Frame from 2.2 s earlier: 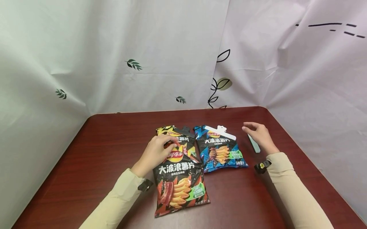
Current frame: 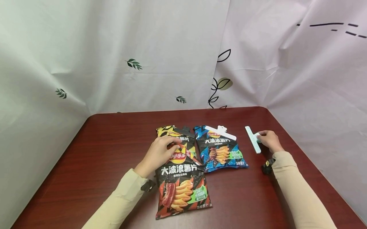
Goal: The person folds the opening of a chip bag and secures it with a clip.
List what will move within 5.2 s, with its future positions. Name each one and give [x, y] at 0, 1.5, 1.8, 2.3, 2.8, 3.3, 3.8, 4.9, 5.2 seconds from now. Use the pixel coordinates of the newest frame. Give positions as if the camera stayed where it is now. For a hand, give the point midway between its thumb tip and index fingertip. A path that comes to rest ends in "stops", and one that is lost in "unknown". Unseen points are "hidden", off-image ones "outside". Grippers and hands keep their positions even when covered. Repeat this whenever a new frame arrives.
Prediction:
light blue bag clip: [254, 139] [255, 138] [252, 137] [244, 133] [237, 132] [228, 134] [217, 138] [202, 149] [201, 151]
right hand: [259, 136] [258, 132] [255, 130] [247, 126] [239, 125] [229, 128] [218, 130] [201, 142] [200, 143]

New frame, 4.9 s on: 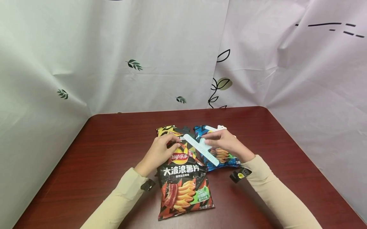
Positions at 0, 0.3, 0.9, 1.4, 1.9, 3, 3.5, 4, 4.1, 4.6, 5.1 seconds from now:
light blue bag clip: [202, 148] [201, 150] [199, 151] [200, 153] [198, 155] [195, 157] [195, 158] [195, 158] [195, 158] [194, 158] [192, 159]
right hand: [201, 141] [199, 142] [198, 143] [199, 144] [198, 146] [194, 149] [193, 150] [193, 149] stops

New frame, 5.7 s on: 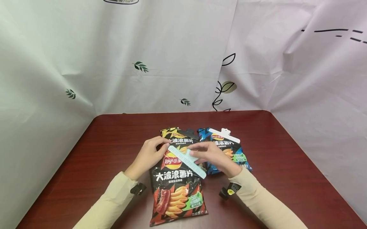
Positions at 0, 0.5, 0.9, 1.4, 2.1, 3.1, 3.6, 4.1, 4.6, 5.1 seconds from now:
red and black chip bag: [176, 183] [170, 182] [169, 182] [163, 180] [150, 178] [134, 174] [132, 168] [133, 158] [135, 152] [136, 150]
light blue bag clip: [188, 160] [182, 160] [181, 160] [175, 158] [163, 157] [148, 153] [145, 148] [144, 140] [148, 135] [150, 134]
left hand: [168, 145] [161, 145] [154, 143] [142, 140] [127, 145] [110, 143] [108, 138] [108, 130] [115, 126] [119, 129]
right hand: [186, 152] [180, 156] [179, 155] [173, 154] [161, 153] [145, 149] [142, 144] [142, 136] [146, 132] [150, 131]

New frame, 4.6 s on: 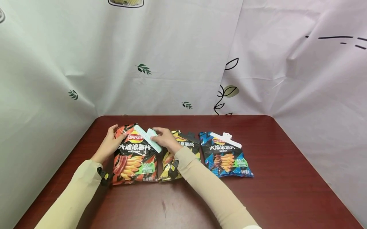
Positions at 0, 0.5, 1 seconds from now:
left hand: [116, 128] [121, 131] [125, 136]

